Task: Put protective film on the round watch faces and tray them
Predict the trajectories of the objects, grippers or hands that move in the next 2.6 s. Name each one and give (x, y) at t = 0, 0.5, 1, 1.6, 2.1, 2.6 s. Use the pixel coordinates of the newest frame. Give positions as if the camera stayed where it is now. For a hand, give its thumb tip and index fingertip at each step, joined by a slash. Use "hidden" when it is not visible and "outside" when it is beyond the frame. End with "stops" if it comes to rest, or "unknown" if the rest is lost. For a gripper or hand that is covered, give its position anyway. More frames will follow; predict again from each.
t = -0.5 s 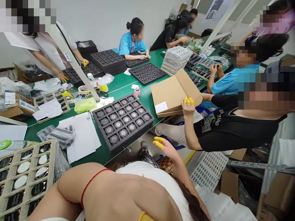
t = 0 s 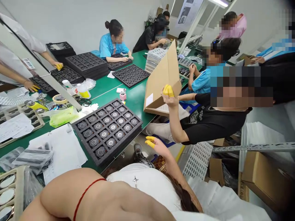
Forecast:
white paper tissue: hidden (144, 120) (103, 144) (109, 202) hidden hidden
right hand: (146, 143)/(145, 138) (148, 136)/(146, 129) (105, 142)/(95, 143) (131, 181)/(140, 175) unknown

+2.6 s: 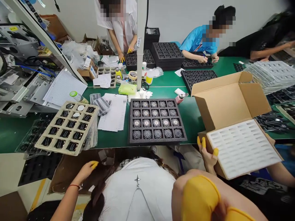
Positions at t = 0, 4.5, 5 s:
black foam tray of round watch faces: (156, 121) (152, 104) (153, 104)

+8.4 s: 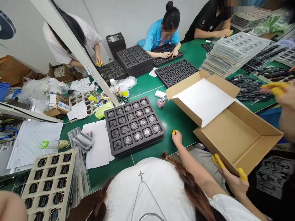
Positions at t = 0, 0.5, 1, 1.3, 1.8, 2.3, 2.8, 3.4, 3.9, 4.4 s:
clear plastic bag of white wipes: (128, 82) (128, 82) (128, 82) (128, 82) (135, 88) (134, 88) (135, 88) (134, 88) (134, 90) (134, 91)

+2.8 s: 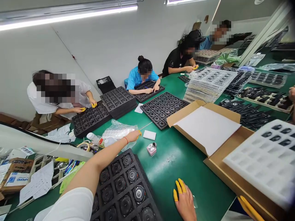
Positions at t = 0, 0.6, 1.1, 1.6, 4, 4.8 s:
clear plastic bag of white wipes: (118, 133) (119, 132) (118, 134) (119, 135) (122, 128) (116, 132)
left hand: (138, 134)/(138, 131) (134, 134)/(134, 131) (132, 135)/(132, 133) (129, 136)/(129, 133) (127, 123)/(128, 121) (93, 113)/(91, 110)

